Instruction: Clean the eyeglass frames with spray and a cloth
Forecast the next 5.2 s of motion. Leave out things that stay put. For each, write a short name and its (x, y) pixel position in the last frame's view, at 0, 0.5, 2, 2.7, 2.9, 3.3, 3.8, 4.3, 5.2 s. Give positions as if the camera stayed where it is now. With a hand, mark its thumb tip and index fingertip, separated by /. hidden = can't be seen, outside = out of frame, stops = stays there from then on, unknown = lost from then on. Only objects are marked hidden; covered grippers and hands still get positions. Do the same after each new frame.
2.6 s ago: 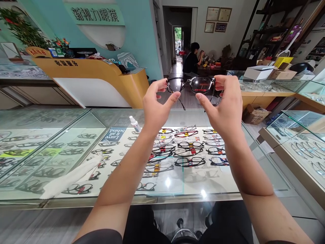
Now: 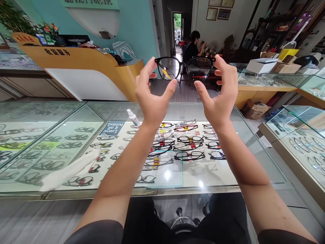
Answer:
black eyeglasses with yellow tag: (184, 67) (181, 68) (184, 73) (187, 76) (193, 83) (200, 98) (201, 106) (224, 109) (223, 107)
left hand: (177, 83)/(155, 58) (178, 83)/(151, 54) (180, 88)/(153, 57) (184, 89)/(162, 60) (191, 99)/(172, 64) (199, 112)/(185, 71) (202, 116)/(194, 80) (228, 120)/(226, 120) (223, 108)/(220, 110)
right hand: (198, 82)/(214, 48) (195, 83)/(207, 57) (218, 76)/(204, 64) (218, 74)/(201, 68) (207, 85)/(202, 84) (204, 98)/(203, 104) (206, 107)/(206, 113) (228, 114)/(226, 118) (245, 106)/(241, 109)

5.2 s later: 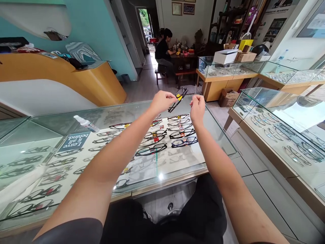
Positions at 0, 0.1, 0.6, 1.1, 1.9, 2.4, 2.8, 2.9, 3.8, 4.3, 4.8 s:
black eyeglasses with yellow tag: (178, 99) (176, 101) (177, 111) (177, 114) stops
black eyeglasses with red tag: (151, 149) (151, 149) (151, 149) (151, 149) (156, 149) (128, 115) (129, 119) (129, 119) (131, 117) (134, 120) (133, 119)
left hand: (177, 100)/(176, 103) (175, 102)/(175, 104) (177, 111)/(178, 112) (176, 109)/(176, 108) (152, 151)/(152, 151) (129, 120)/(128, 122) (127, 119)/(130, 121) (127, 120)/(131, 121) (130, 121)/(132, 121) stops
right hand: (194, 95)/(192, 99) (197, 95)/(195, 100) (192, 93)/(190, 104) (186, 94)/(185, 108) (180, 101)/(181, 115) (151, 104)/(157, 116) (133, 125)/(138, 126) (134, 127)/(138, 127) (155, 105)/(155, 105) (143, 123)/(135, 119) (143, 123)/(142, 120)

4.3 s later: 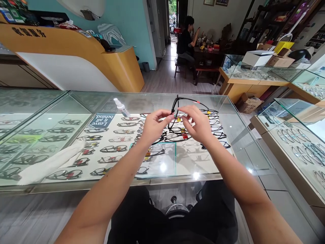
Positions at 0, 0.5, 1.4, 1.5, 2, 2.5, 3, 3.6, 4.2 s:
black eyeglasses with red tag: (175, 112) (173, 111) (162, 104) (169, 108) (181, 106) (184, 103) (190, 101) (176, 116) (171, 121)
small clear spray bottle: (121, 108) (121, 108) (121, 108) (121, 108) (121, 108) (121, 107) (121, 103) (154, 119) (160, 120)
left hand: (174, 116)/(172, 115) (173, 115)/(171, 114) (166, 109)/(162, 109) (173, 114)/(168, 113) (156, 106)/(151, 100) (130, 109)/(122, 105) (129, 97)/(128, 102) (148, 101)/(160, 123) (162, 111)/(166, 124)
right hand: (184, 117)/(178, 111) (183, 117)/(181, 113) (179, 120)/(180, 115) (174, 123)/(174, 112) (175, 120)/(176, 116) (181, 116)/(179, 112) (186, 112)/(184, 110) (180, 119)/(172, 121) (174, 125)/(166, 129)

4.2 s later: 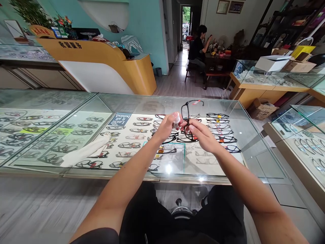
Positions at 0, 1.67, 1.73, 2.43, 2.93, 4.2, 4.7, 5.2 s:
black eyeglasses with red tag: (187, 121) (201, 111) (201, 111) (202, 112) (200, 115) (200, 117) (202, 116) (208, 115)
small clear spray bottle: (176, 121) (126, 110) (127, 109) stops
white cleaning cloth: (85, 151) (85, 151) (85, 151) (85, 151) (96, 148) (102, 132) (156, 128) (191, 124)
left hand: (178, 112)/(180, 125) (136, 108)/(132, 107) (135, 109)/(131, 108) (133, 109)/(116, 102) (102, 154)/(96, 150) (97, 119)/(99, 121) (159, 113)/(155, 113) (195, 109)/(187, 112)
right hand: (189, 126)/(181, 129) (204, 114)/(195, 115) (204, 114)/(195, 115) (204, 116)/(195, 116) (203, 118)/(194, 118) (202, 121)/(193, 122) (205, 119)/(195, 120) (211, 118)/(200, 121)

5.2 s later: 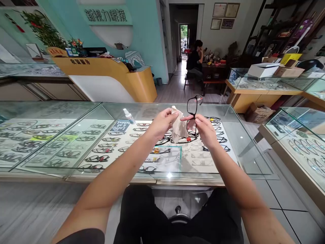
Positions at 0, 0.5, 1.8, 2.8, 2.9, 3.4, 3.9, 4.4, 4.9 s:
black eyeglasses with red tag: (192, 116) (192, 115) (187, 119) (185, 121) (185, 121) (184, 119) (183, 103) (182, 95) (183, 95)
white cleaning cloth: (178, 124) (180, 120) (180, 130) (179, 126) (177, 123) (180, 116) (184, 100) (178, 92) (176, 95)
left hand: (182, 112)/(177, 115) (177, 109)/(180, 112) (181, 118)/(186, 120) (175, 117)/(181, 118) (173, 116)/(181, 114) (172, 106)/(182, 113) (176, 80)/(182, 94) (174, 76)/(179, 87) (179, 86)/(179, 88)
right hand: (194, 119)/(186, 121) (193, 116)/(185, 120) (189, 120)/(182, 122) (186, 124)/(178, 126) (186, 124)/(178, 127) (186, 120)/(178, 125) (181, 103)/(176, 113) (179, 95)/(176, 107) (181, 93)/(177, 105)

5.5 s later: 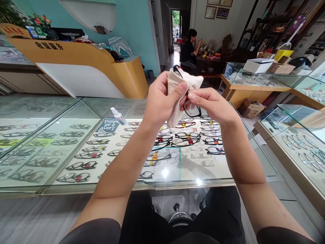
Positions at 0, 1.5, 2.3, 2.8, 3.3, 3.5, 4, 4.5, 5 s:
black eyeglasses with red tag: (187, 96) (183, 91) (185, 92) (184, 91) (183, 90) (183, 92) (184, 91) (181, 96) (192, 87)
white cleaning cloth: (179, 91) (173, 89) (174, 88) (176, 89) (178, 92) (175, 94) (175, 94) (176, 98) (172, 95)
left hand: (188, 80)/(180, 81) (182, 74)/(177, 85) (183, 80)/(178, 82) (179, 73)/(179, 81) (183, 73)/(180, 82) (176, 67)/(179, 83) (175, 67)/(178, 82) (174, 67)/(180, 84) (166, 69)/(175, 78)
right hand: (187, 94)/(182, 109) (181, 91)/(176, 105) (183, 89)/(179, 103) (181, 90)/(177, 105) (182, 88)/(179, 104) (183, 88)/(179, 104) (184, 87)/(178, 103) (178, 93)/(174, 107) (194, 78)/(185, 94)

